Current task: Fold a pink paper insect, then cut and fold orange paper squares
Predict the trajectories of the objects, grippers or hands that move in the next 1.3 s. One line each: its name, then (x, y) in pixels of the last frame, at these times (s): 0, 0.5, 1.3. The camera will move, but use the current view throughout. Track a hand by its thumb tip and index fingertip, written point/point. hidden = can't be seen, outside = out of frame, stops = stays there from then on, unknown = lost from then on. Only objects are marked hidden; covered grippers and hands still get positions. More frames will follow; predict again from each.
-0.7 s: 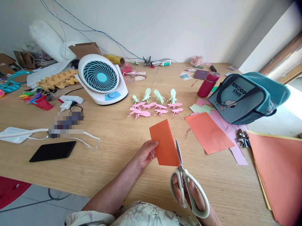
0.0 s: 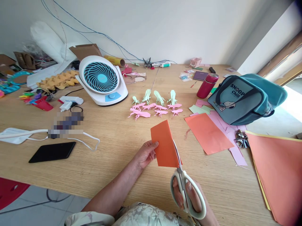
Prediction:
right hand: (186, 183)/(173, 188) (188, 177)/(171, 178) (186, 180)/(172, 184)

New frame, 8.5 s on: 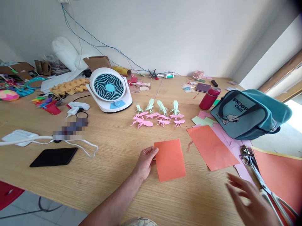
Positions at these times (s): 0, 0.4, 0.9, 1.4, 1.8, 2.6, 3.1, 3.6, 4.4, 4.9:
orange paper piece: (170, 160) (169, 154) (170, 154) (172, 154) (175, 154) (170, 157) (172, 161) (170, 167) (171, 163) (170, 160)
orange paper piece: hidden hidden (154, 150) (155, 147) (156, 145) (136, 161) (124, 155) (126, 151) stops
left hand: (159, 149)/(159, 154) (156, 144)/(158, 149) (165, 152)/(166, 154) (163, 150)/(164, 156) (159, 147)/(160, 154) (132, 156)/(126, 161) (118, 151)/(116, 150) (163, 149)/(162, 147) (164, 153)/(160, 157) (162, 152)/(159, 141)
right hand: (227, 189)/(229, 178) (175, 160)/(174, 164) (177, 159)/(175, 161) (179, 158)/(176, 163) (183, 157)/(181, 165) (179, 164)/(178, 166) (184, 161)/(183, 163) (182, 163)/(182, 168) (183, 159)/(180, 159) (184, 161)/(183, 155)

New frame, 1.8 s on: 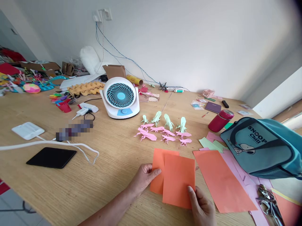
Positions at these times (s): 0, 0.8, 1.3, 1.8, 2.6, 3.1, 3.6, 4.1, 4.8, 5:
orange paper piece: (179, 181) (173, 183) (174, 188) (172, 197) (173, 193) (173, 188) (170, 181) stops
orange paper piece: (160, 169) (134, 183) (122, 171) (126, 171) stops
left hand: (162, 170)/(162, 177) (131, 172)/(124, 177) (117, 163)/(115, 162) (166, 174)/(165, 170) (167, 178)/(162, 181) (165, 176)/(162, 160) (162, 174)/(164, 172) stops
right hand: (188, 188)/(184, 197) (182, 196)/(181, 197) (189, 193)/(186, 193) (186, 195)/(185, 201) (188, 191)/(184, 188) (189, 193)/(188, 183) (185, 192)/(182, 186) (187, 192)/(184, 183) (186, 201)/(179, 187) (186, 199)/(179, 188)

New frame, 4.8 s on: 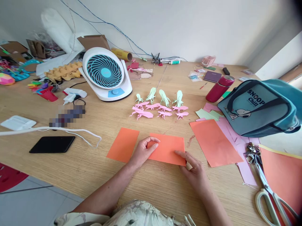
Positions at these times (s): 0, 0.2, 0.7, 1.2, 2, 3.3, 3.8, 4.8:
orange paper piece: (167, 149) (167, 150) (172, 148) (169, 148) (169, 157) (164, 151) (164, 150) (175, 155)
left hand: (158, 144)/(159, 143) (158, 145)/(159, 143) (148, 149)/(150, 139) (149, 156)/(150, 140) (156, 151)/(158, 150) (157, 160)/(162, 161) (163, 158)/(157, 163) (175, 168)/(177, 161)
right hand: (181, 163)/(175, 153) (181, 162)/(175, 154) (187, 162)/(178, 152) (182, 161)/(174, 157) (184, 158)/(180, 151) (181, 163)/(175, 159) (180, 162)/(177, 161) (180, 163)/(178, 160)

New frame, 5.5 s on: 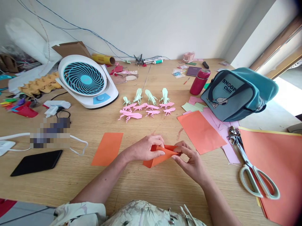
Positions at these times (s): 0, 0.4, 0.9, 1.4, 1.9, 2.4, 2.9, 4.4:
orange paper piece: (161, 156) (162, 157) (161, 154) (164, 153) (167, 153) (168, 153) (173, 153) (172, 160)
left hand: (163, 153)/(162, 155) (161, 151)/(160, 153) (161, 146)/(160, 150) (163, 147)/(160, 148) (165, 148)/(162, 149) (165, 149)/(164, 147) (172, 152)/(168, 153) (173, 156)/(167, 161)
right hand: (172, 156)/(172, 156) (174, 154)/(176, 155) (178, 150)/(179, 153) (179, 149)/(181, 152) (178, 150)/(176, 144) (179, 149)/(178, 146) (175, 152)/(174, 148) (182, 150)/(182, 149)

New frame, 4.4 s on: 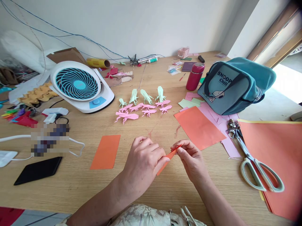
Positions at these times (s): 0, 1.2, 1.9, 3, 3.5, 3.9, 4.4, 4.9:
orange paper piece: (168, 159) (166, 162) (166, 162) (165, 161) (164, 159) (163, 157) (163, 168) (165, 167)
left hand: (168, 155)/(162, 161) (166, 157)/(160, 161) (166, 157)/(161, 163) (165, 160)/(159, 157) (162, 157)/(158, 158) (160, 154)/(157, 157) (162, 159)/(162, 162) (164, 159)/(165, 152)
right hand: (177, 148)/(177, 147) (179, 150)/(179, 150) (179, 150)/(179, 151) (181, 144)/(183, 148) (183, 143)/(184, 147) (182, 145)/(184, 148) (184, 172)/(179, 173) (184, 175)/(173, 166)

